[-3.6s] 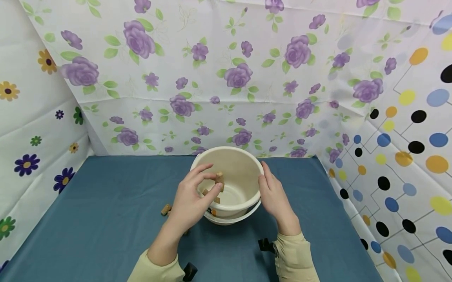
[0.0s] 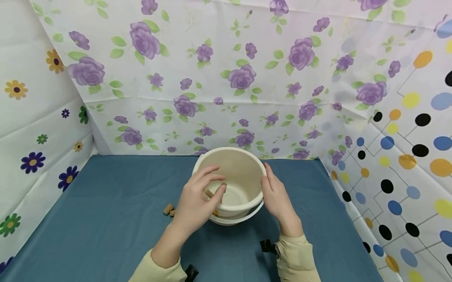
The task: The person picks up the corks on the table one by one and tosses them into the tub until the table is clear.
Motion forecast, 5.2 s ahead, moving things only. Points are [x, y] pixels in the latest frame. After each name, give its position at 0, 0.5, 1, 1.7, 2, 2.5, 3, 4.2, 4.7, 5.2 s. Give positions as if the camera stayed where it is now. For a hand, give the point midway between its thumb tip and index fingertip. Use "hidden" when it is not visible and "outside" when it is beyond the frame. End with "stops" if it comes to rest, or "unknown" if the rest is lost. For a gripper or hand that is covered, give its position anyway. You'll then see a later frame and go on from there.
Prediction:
brown cork: hidden [173, 242] [173, 242] [173, 242] [173, 242] [173, 242] [175, 241] [172, 241] [172, 235] [172, 225]
left hand: [223, 182] [198, 184] [175, 200] [173, 228] [174, 233] [173, 238] [173, 243] [170, 244] [170, 238] [172, 229]

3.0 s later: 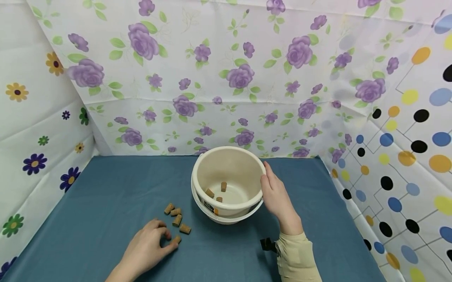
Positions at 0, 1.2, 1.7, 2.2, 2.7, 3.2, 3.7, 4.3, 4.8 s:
brown cork: [176, 240] [173, 240] [173, 234] [172, 224] [173, 214] [176, 205] [181, 203] [183, 201] [187, 197]
left hand: [174, 242] [170, 243] [171, 237] [172, 228] [171, 216] [174, 208] [180, 205] [181, 203] [186, 199]

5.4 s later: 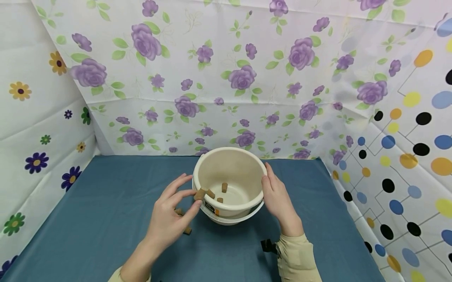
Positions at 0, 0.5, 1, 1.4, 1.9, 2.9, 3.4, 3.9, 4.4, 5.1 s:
brown cork: [200, 194] [210, 192] [223, 189] [231, 187] [242, 180] [243, 193] [243, 200] stops
left hand: [198, 196] [207, 194] [220, 191] [228, 189] [239, 182] [242, 174] [241, 174] [239, 176] [222, 176] [180, 184]

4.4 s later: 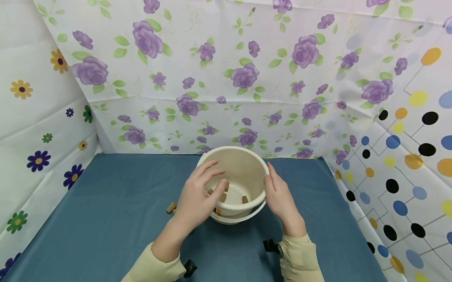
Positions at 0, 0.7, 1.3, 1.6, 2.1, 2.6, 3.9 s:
left hand: [223, 176] [182, 183] [166, 194] [162, 200] [164, 204] [167, 206] [169, 209]

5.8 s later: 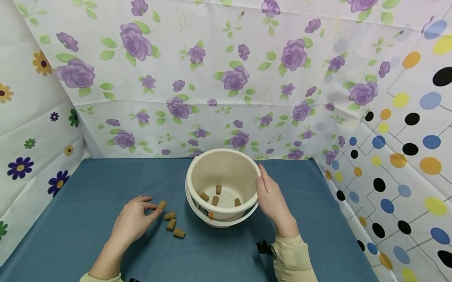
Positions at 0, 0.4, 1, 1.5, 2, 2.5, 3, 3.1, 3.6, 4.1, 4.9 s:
brown cork: [162, 205] [162, 203] [165, 196] [166, 195] [169, 195] [172, 196] [177, 193] [178, 191] [194, 187] [208, 183] [223, 182]
left hand: [160, 209] [160, 207] [163, 200] [164, 199] [168, 199] [170, 199] [175, 196] [178, 195] [191, 189] [204, 186] [218, 186]

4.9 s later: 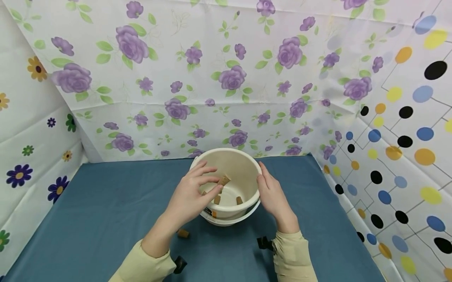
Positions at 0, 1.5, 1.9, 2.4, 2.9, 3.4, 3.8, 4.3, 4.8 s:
left hand: [219, 185] [224, 185] [213, 186] [179, 190] [168, 202] [167, 208] [168, 209] [169, 211] [172, 212]

